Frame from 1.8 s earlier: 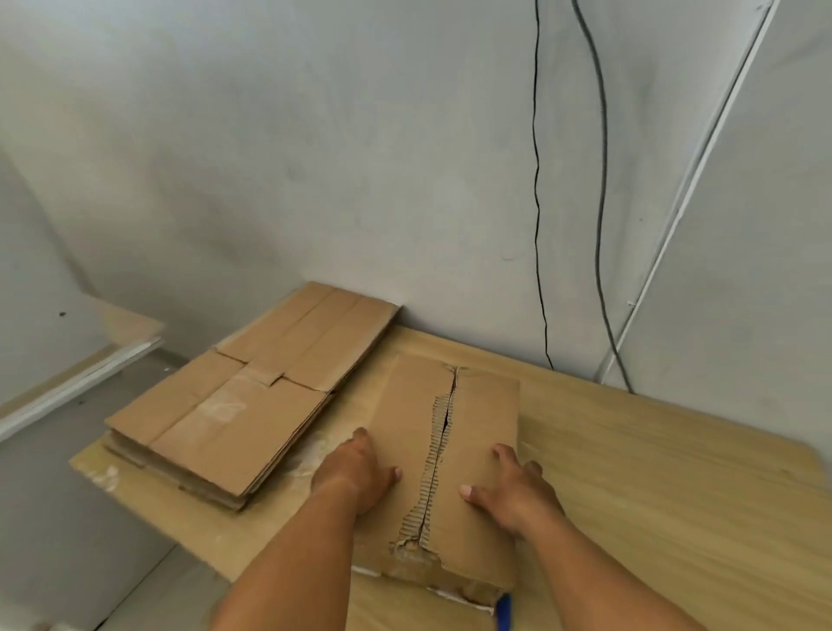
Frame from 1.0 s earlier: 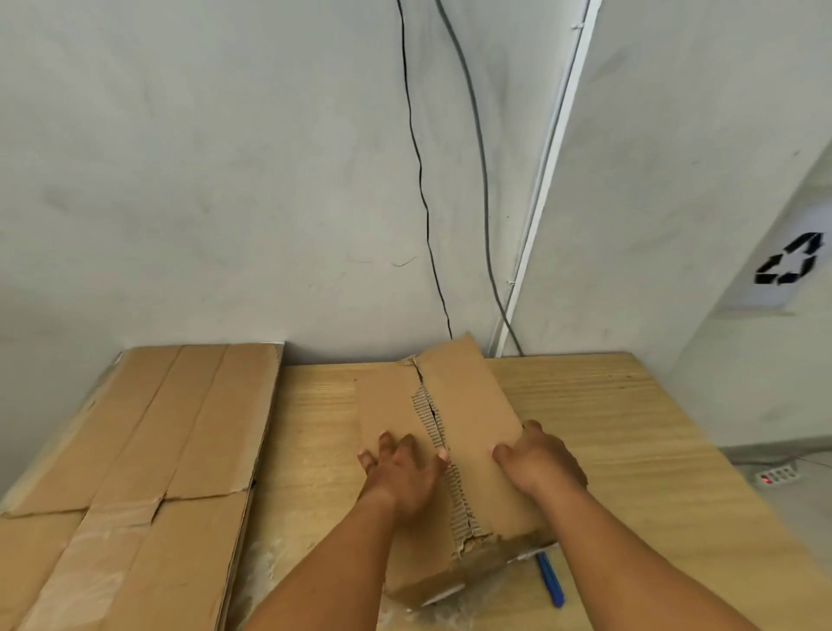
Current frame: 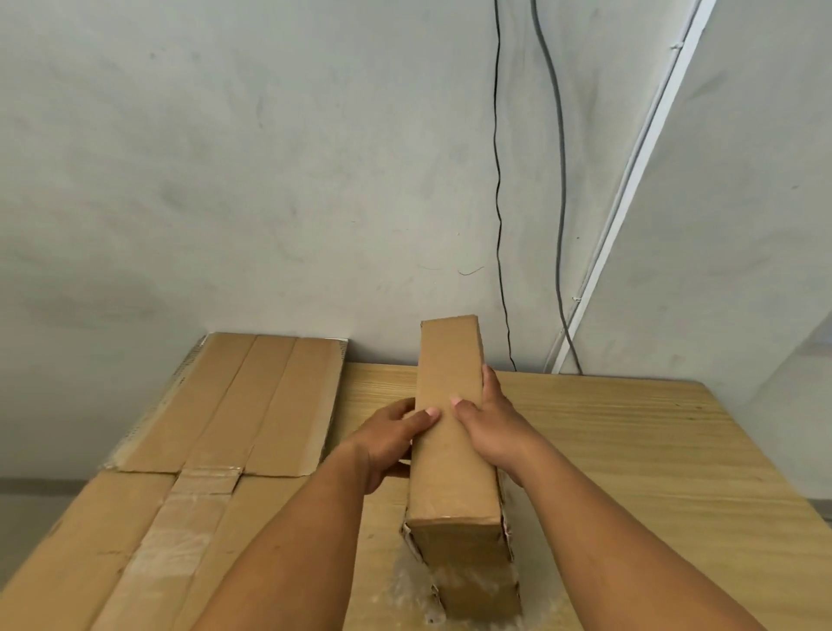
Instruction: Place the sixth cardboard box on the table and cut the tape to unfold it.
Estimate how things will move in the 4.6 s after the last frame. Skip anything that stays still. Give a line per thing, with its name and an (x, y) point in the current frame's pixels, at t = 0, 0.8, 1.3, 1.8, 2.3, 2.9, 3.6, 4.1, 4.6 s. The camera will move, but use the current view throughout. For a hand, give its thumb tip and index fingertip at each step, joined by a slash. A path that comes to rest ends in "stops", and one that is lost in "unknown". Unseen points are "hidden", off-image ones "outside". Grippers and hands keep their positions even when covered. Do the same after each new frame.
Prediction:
brown cardboard box with torn tape seam: (455, 462) (474, 495) (479, 490) (490, 493) (490, 493) (475, 490) (468, 494) stops
blue utility knife: (615, 594) (615, 594) (615, 594) (615, 579) (608, 505) (483, 390) (465, 386) (464, 387) (468, 422)
left hand: (440, 410)/(434, 407) (424, 490)/(410, 474) (467, 506)/(461, 465) (484, 510)/(469, 471) (488, 484)/(470, 466) (472, 429)/(453, 379) (452, 386)/(452, 378) (449, 390)/(452, 379) (448, 393)/(451, 379)
right hand: (450, 391)/(483, 359) (482, 485)/(480, 462) (481, 506)/(485, 469) (599, 518)/(595, 512) (606, 516)/(607, 526) (487, 396)/(489, 396) (476, 403)/(472, 382) (477, 407)/(469, 390) (487, 441)/(471, 429)

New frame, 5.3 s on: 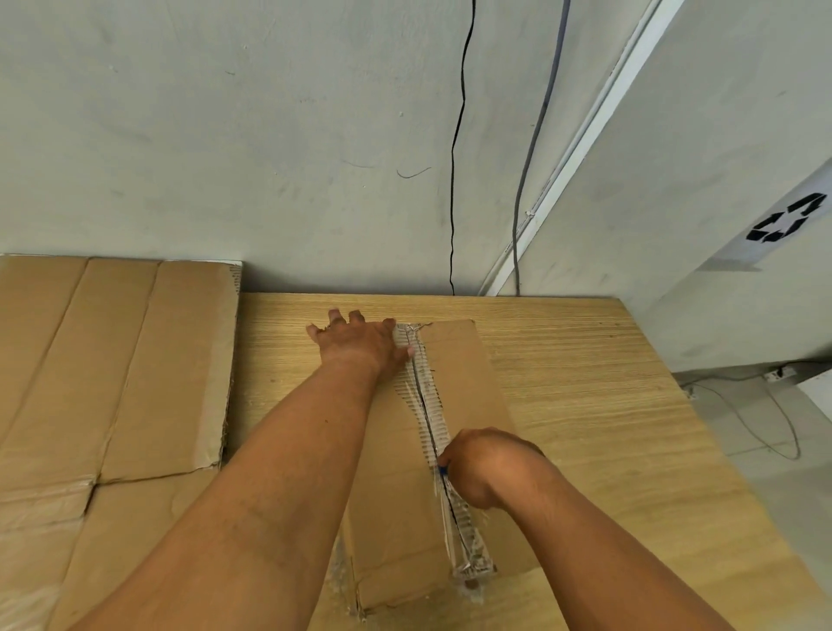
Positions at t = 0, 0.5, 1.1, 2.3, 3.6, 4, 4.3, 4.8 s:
brown cardboard box with torn tape seam: (422, 449) (427, 450) (434, 463) (439, 467) (442, 475) (439, 473) (433, 451) (444, 465)
blue utility knife: (443, 472) (459, 529) (477, 581) (563, 577) (492, 618) outside (579, 626) (529, 619)
left hand: (413, 350)/(384, 317) (428, 379)/(406, 327) (440, 608)/(426, 496) (454, 616)/(453, 486) outside/(482, 502) (447, 622)/(475, 492) (483, 503)/(442, 481) (492, 499)/(467, 527)
right hand: (481, 483)/(451, 466) (509, 541)/(473, 521) (509, 602)/(476, 559) (584, 568)/(559, 567) (515, 614)/(485, 600) (540, 628)/(512, 625) (586, 627)/(565, 618) (541, 626)/(523, 596)

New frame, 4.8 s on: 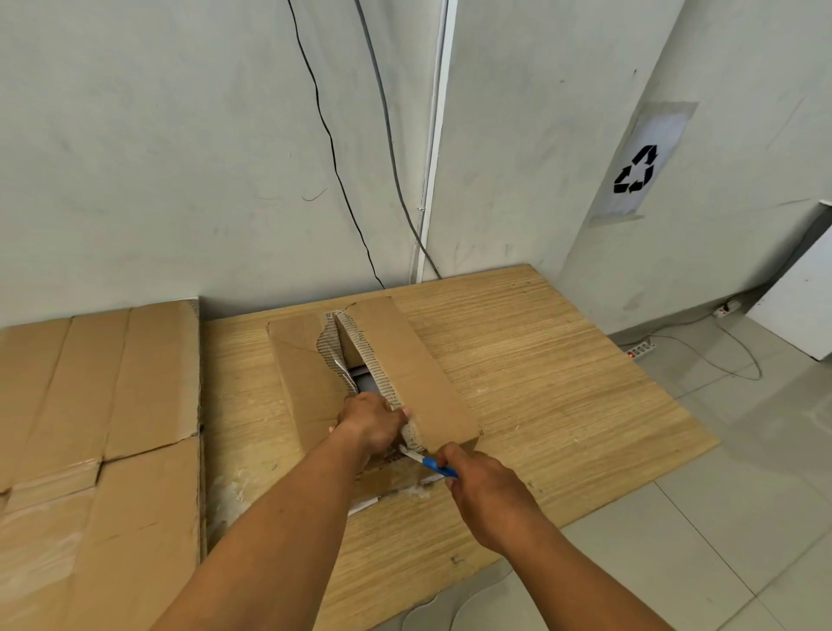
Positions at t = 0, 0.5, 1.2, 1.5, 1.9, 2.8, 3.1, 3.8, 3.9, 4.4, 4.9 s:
brown cardboard box with torn tape seam: (373, 394) (373, 393) (361, 417) (365, 403) (351, 392) (405, 359) (402, 364) (390, 365) (393, 366) (381, 394) (387, 395)
blue utility knife: (435, 466) (427, 461) (473, 389) (467, 375) (467, 346) (460, 423) (524, 362) (509, 379) (521, 386) (467, 391) hidden
left hand: (409, 405)/(393, 428) (409, 409)/(397, 423) (388, 439)/(362, 386) (390, 460)/(380, 382) (432, 454)/(418, 366) (381, 401)/(422, 351) (423, 405)/(402, 371) (427, 367)/(379, 371) (427, 368)/(380, 371) (387, 382)/(346, 395) (354, 397)/(306, 406)
right hand: (451, 475)/(435, 459) (439, 467)/(431, 456) (458, 400)/(474, 380) (452, 392)/(470, 376) (462, 353)/(462, 352) (452, 431)/(457, 433) (521, 366)/(524, 377) (500, 384)/(500, 381) (513, 392)/(518, 391) (464, 384)/(469, 380) (401, 387)/(411, 396)

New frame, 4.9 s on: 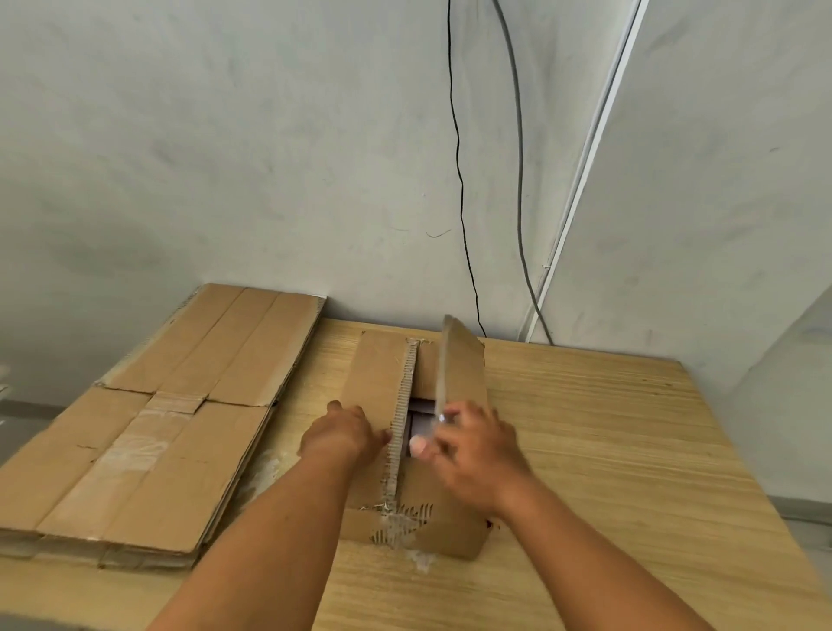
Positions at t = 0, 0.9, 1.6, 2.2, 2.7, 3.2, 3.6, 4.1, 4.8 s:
brown cardboard box with torn tape seam: (413, 442) (410, 434) (403, 448) (413, 435) (411, 434) (402, 411) (398, 413) (382, 405) (369, 437)
left hand: (388, 430)/(350, 420) (324, 440)/(349, 418) (365, 387)/(349, 380) (414, 384)/(417, 345) (391, 351)/(361, 317) (356, 265)/(354, 296) (371, 275)/(384, 293) (304, 262)/(312, 297) (294, 458)/(296, 463)
right hand: (413, 440)/(431, 455) (481, 428)/(487, 406) (399, 521)/(403, 502) (405, 537)/(400, 517) (391, 543)/(395, 529) (320, 280)/(349, 286) (408, 299)/(380, 321) (383, 273)/(371, 309) (399, 324)/(391, 327)

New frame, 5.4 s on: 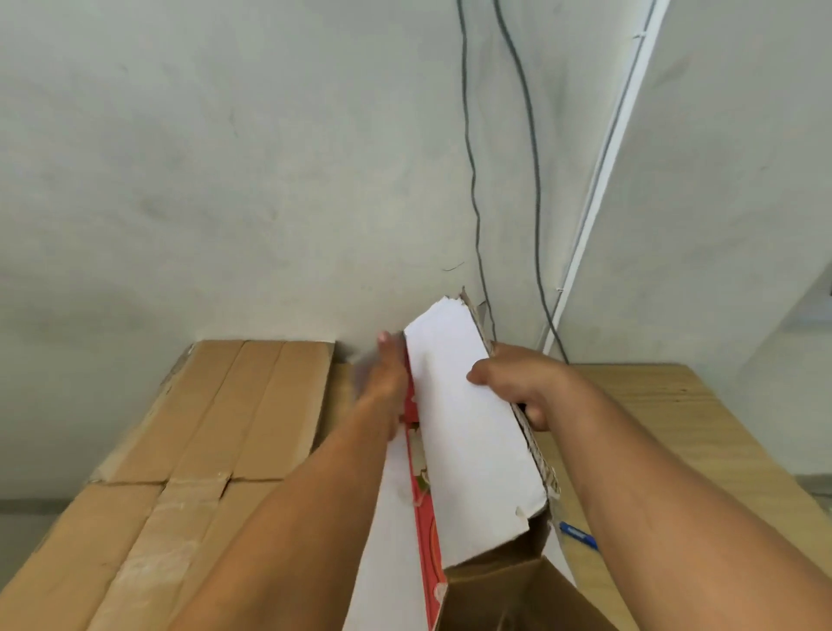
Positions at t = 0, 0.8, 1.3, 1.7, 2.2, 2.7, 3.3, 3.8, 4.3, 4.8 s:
brown cardboard box with torn tape seam: (468, 475) (448, 479) (436, 477) (419, 480) (417, 486) (425, 483) (425, 492) (435, 509) (446, 519) (270, 470)
left hand: (384, 328)/(408, 364) (405, 462)/(393, 452) (361, 391)/(331, 404) (365, 437)/(335, 420) (378, 465)/(324, 442) (397, 457)/(333, 432) (414, 499)/(361, 452) (410, 550)/(324, 513) (363, 501)/(336, 514) (170, 418)/(136, 463)
right hand: (477, 377)/(462, 368) (513, 409)/(568, 365) (482, 452)/(500, 435) (461, 472)/(478, 449) (463, 493)/(489, 449) (469, 470)/(514, 443) (452, 504)/(473, 476) (480, 548)/(533, 512) (530, 501)/(547, 494) (367, 443)/(398, 435)

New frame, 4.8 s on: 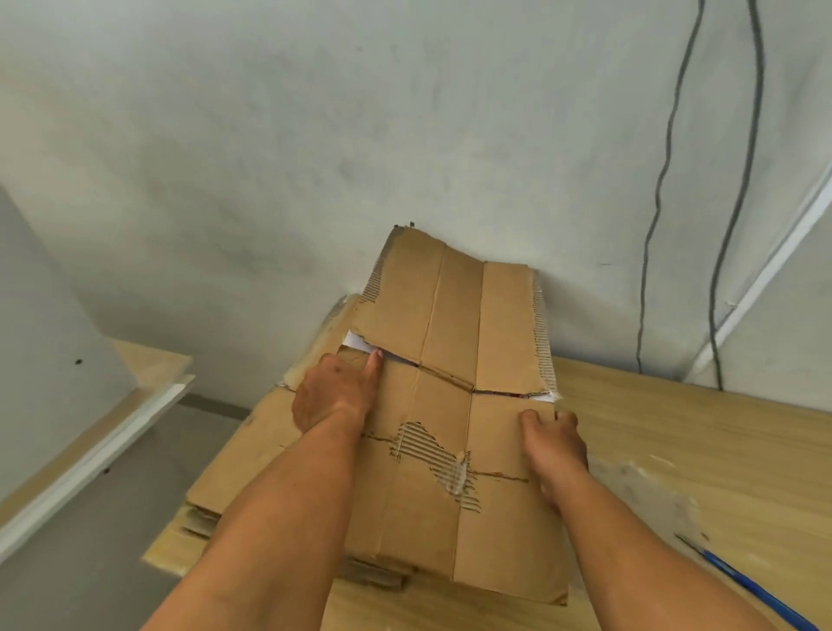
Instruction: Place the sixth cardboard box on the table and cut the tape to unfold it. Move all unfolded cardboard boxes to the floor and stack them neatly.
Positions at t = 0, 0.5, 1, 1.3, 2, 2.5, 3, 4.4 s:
brown cardboard box with torn tape seam: (442, 410) (365, 407) (365, 417) (353, 415) (352, 432) (374, 441) (517, 488) outside
stack of flattened cardboard boxes: (266, 442) (266, 442) (268, 300) (272, 294) (261, 299) (264, 300) (425, 345) outside
left hand: (378, 344)/(343, 375) (290, 365)/(277, 380) (308, 364)/(281, 383) (309, 364)/(279, 372) (312, 388)/(294, 407) (331, 369)/(307, 406) (450, 386)/(406, 420) outside
right hand: (530, 410)/(553, 412) (431, 413)/(460, 417) (439, 381)/(473, 396) (408, 400)/(433, 400) (401, 413)/(425, 440) (433, 429)/(454, 454) (613, 493)/(650, 507) unknown

